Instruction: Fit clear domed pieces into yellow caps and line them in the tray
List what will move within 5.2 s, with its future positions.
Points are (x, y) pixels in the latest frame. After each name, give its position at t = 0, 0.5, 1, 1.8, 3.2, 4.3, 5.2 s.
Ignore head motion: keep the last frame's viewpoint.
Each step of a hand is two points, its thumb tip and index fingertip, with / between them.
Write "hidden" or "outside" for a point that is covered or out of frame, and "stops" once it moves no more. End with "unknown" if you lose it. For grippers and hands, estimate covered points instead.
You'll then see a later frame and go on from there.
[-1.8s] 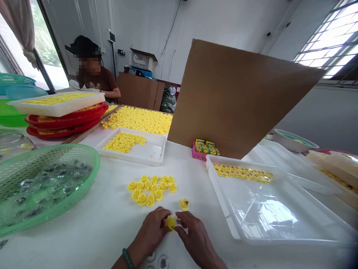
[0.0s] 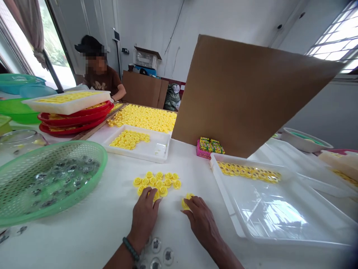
yellow cap: hidden hidden hidden (172, 194) (177, 210) (180, 210) (179, 215)
clear domed piece: (182, 210) (187, 203) stops
clear domed piece: hidden hidden hidden hidden hidden (190, 229) (185, 218)
left hand: (157, 197)/(159, 191) (162, 202)/(165, 199) (166, 204)/(171, 207) (161, 199)/(166, 199) (166, 203)/(173, 202) (175, 212)/(182, 207) (185, 217)/(186, 218)
right hand: (188, 211)/(182, 205) (177, 246)/(174, 246) (185, 221)/(181, 221) (176, 196)/(173, 198) (198, 227)/(191, 225) (198, 236)/(189, 238) (187, 219)/(185, 223)

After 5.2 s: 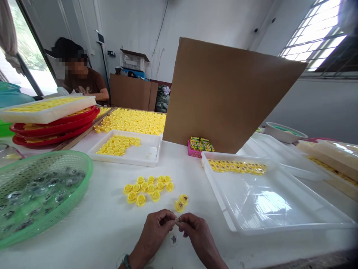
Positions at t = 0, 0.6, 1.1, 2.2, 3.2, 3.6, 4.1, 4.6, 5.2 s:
yellow cap: (170, 219) (169, 223) (169, 223) (170, 220) (170, 220) (172, 218) (178, 209) stops
yellow cap: hidden hidden hidden (155, 196) (155, 196) (155, 196) (157, 199) (161, 206) (161, 210)
clear domed piece: (177, 220) (170, 214) (169, 212) (184, 223) (171, 219) (172, 216) (179, 207) stops
clear domed piece: (174, 239) (174, 239) (174, 239) (174, 239) (174, 239) (174, 239) (172, 241) (175, 229) (169, 215)
left hand: (177, 219)/(177, 221) (175, 217)/(173, 218) (171, 212)/(170, 214) (166, 225)/(175, 217) (167, 223)/(170, 220) (169, 215)/(168, 214) (157, 203)/(162, 195) (160, 209)/(165, 203) (169, 216)/(168, 219)
right hand: (178, 222)/(177, 225) (176, 213)/(174, 217) (174, 215)/(174, 208) (179, 229)/(179, 220) (170, 224)/(172, 223) (170, 219)/(173, 220) (176, 244)/(169, 241) (177, 232)/(174, 228) (170, 218)/(169, 214)

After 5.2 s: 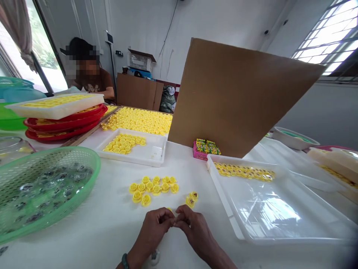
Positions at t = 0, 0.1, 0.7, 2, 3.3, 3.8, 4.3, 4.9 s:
yellow cap: (170, 211) (170, 211) (170, 211) (167, 215) hidden (184, 204) stops
yellow cap: hidden hidden (174, 188) (174, 188) (168, 195) (161, 205) (164, 208) (164, 211)
clear domed piece: (175, 217) (174, 217) (167, 204) (167, 211) hidden (184, 204) stops
clear domed piece: hidden hidden hidden hidden (154, 256) (154, 256) (163, 251) (178, 223)
left hand: (176, 218)/(174, 221) (174, 215)/(172, 218) (160, 209)/(162, 201) (163, 211)/(168, 210) (165, 209)/(164, 196) (163, 209)/(165, 197) (166, 212)/(171, 204) (163, 216)/(168, 202)
right hand: (177, 221)/(175, 217) (175, 221)/(173, 214) (175, 210)/(172, 201) (171, 216)/(170, 223) (174, 197)/(171, 201) outside/(149, 256) (170, 244)/(166, 247) (178, 221)/(181, 220)

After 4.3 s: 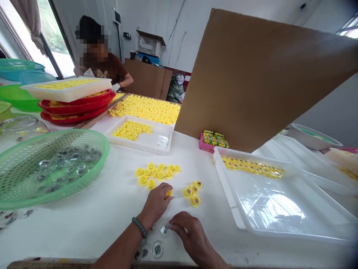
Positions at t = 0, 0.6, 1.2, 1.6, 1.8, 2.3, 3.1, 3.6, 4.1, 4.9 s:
yellow cap: (168, 193) (169, 195) (168, 195) (168, 195) (168, 195) (169, 195) (173, 200) (175, 200) (177, 201) (185, 191)
clear domed piece: (166, 229) (182, 207) (173, 194) (170, 193) (169, 192) (174, 193) (175, 198) (175, 199) (176, 200) (184, 193)
left hand: (170, 196)/(175, 189) (167, 200)/(172, 188) (173, 195)/(173, 193) (170, 190)/(170, 194) (167, 188)/(168, 192) (164, 195)/(167, 194) (169, 202)/(176, 198) (168, 201)/(176, 200) (169, 200)/(177, 202) (166, 197)/(172, 192)
right hand: (173, 225)/(169, 226) (182, 205)/(185, 205) (175, 197)/(173, 192) (171, 195)/(166, 185) (171, 194)/(166, 183) (175, 195)/(171, 193) (181, 202)/(173, 200) (180, 202)/(174, 202) (179, 201)/(179, 203) (187, 192)/(187, 194)

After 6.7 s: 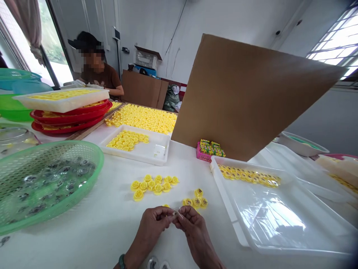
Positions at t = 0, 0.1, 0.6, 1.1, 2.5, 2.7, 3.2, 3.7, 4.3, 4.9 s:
yellow cap: (166, 207) (166, 207) (166, 207) (166, 207) (168, 217) (169, 219) (170, 221) (188, 209) stops
yellow cap: hidden hidden hidden hidden hidden hidden (174, 181) (174, 181) (171, 200) (165, 213)
clear domed piece: (175, 214) (175, 213) (173, 218) (172, 230) (170, 213) (170, 216) (170, 218) hidden hidden (189, 208)
left hand: (176, 215)/(175, 214) (175, 214)/(174, 214) (176, 219)/(173, 216) (173, 233)/(171, 212) (161, 217)/(169, 200) (163, 216)/(170, 202) (167, 218)/(172, 206) (168, 212)/(168, 208) (165, 209)/(162, 197) (164, 217)/(170, 206)
right hand: (179, 213)/(180, 214) (178, 213)/(178, 214) (177, 225)/(170, 212) (176, 241)/(168, 234) (173, 216)/(168, 215) (173, 219)/(170, 219) (171, 221)/(172, 223) (188, 204)/(189, 206) (181, 201)/(171, 200) (168, 268)/outside

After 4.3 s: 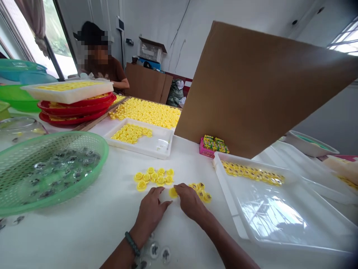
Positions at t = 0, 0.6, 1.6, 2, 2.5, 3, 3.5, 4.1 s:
yellow cap: (173, 192) (167, 204) (168, 207) (169, 208) (169, 208) (168, 206) (170, 208) hidden
clear domed piece: (166, 255) (169, 250) (182, 213) (175, 201) (173, 200) (168, 204) (170, 206) hidden
left hand: (167, 200)/(165, 189) (166, 208)/(173, 198) (164, 214)/(174, 197) (175, 202)/(172, 201) (167, 200)/(167, 195) (161, 206)/(168, 205) (170, 203)/(168, 205) (159, 193)/(159, 194)
right hand: (183, 194)/(174, 193) (170, 255)/(168, 258) (184, 210)/(181, 215) (178, 200)/(174, 194) (174, 205)/(170, 197) (171, 207)/(171, 209) (171, 208)/(173, 212) (180, 184)/(174, 185)

